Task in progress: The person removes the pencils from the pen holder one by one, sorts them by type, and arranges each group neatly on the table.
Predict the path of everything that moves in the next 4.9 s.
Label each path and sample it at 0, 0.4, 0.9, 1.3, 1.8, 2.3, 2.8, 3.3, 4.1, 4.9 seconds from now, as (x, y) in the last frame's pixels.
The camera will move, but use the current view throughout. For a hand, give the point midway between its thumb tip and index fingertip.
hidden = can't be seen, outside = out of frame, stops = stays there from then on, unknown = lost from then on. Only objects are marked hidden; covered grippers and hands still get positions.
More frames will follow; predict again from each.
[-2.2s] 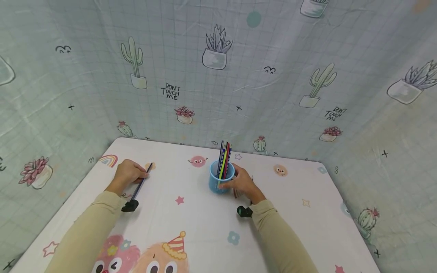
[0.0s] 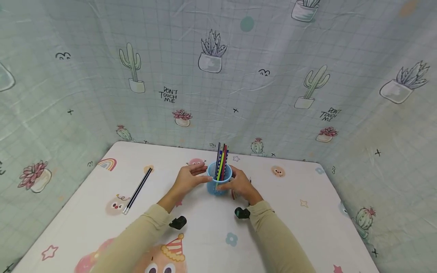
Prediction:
blue dotted pencil: hidden hidden hidden hidden hidden (224, 163) (226, 164) (236, 153) (259, 147) (262, 163)
left hand: (207, 171) (214, 171) (217, 171) stops
right hand: (217, 178) (216, 178) (216, 177) (218, 177) (226, 170) (226, 157) (224, 155) (236, 142) (259, 134) (261, 149)

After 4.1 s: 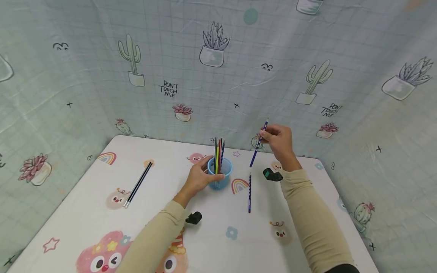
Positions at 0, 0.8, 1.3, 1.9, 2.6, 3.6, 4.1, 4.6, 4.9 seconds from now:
blue dotted pencil: (259, 144) (258, 161) (255, 166) (251, 177) (247, 182) (245, 187) (244, 187) (241, 188) (250, 183)
right hand: (259, 131) (261, 146) (260, 153) (256, 164) (255, 172) (250, 180) (251, 181) (249, 177) (245, 174)

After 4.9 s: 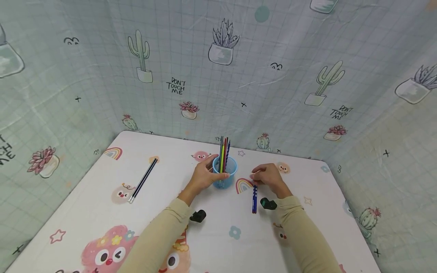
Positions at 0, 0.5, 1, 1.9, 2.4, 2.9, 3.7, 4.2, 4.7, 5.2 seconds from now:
black pencil with white end: hidden hidden hidden (221, 155) (221, 155) (219, 152) (212, 133) (193, 140) (172, 151) (157, 164)
right hand: (251, 175) (242, 172) (229, 171) (221, 171) stops

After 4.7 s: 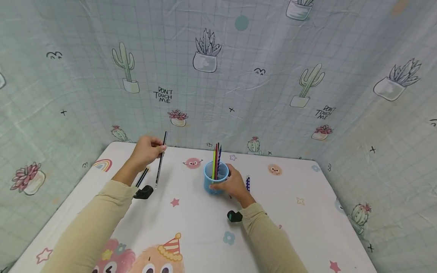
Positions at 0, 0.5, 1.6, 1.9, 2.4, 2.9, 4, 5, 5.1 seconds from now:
black pencil with white end: (161, 159) (147, 173) (138, 186) (138, 188) (138, 192) stops
left hand: (163, 146) (150, 162) (142, 179) (142, 181) (140, 181) (139, 180) (172, 169) (207, 172) (208, 172)

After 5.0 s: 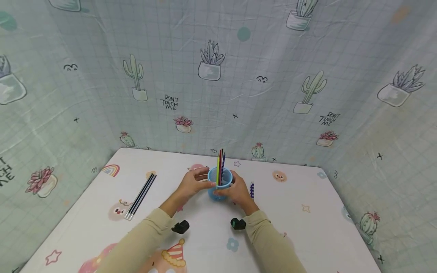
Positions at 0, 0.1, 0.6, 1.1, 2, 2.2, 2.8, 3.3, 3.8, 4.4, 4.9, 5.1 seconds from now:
blue dotted pencil: hidden hidden hidden hidden hidden hidden (222, 168) (221, 170) (226, 166) (233, 155) (245, 148) (250, 148)
right hand: (217, 182) (217, 182) (218, 181) (218, 182) (228, 176) (229, 171) (224, 161) (220, 160) (226, 155) (235, 140) (248, 132) (252, 132)

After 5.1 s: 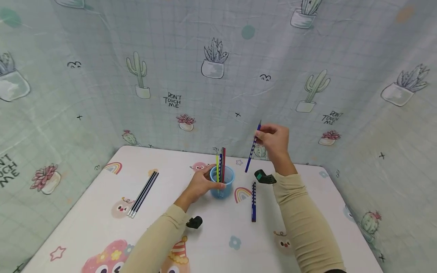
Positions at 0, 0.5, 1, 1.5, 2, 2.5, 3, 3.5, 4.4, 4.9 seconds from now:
blue dotted pencil: (253, 146) (260, 159) (263, 172) (262, 184) (260, 194) (258, 200) (257, 201) stops
right hand: (256, 131) (261, 142) (264, 156) (262, 167) (260, 178) (257, 186) (256, 188) (256, 189) (244, 176) (227, 179)

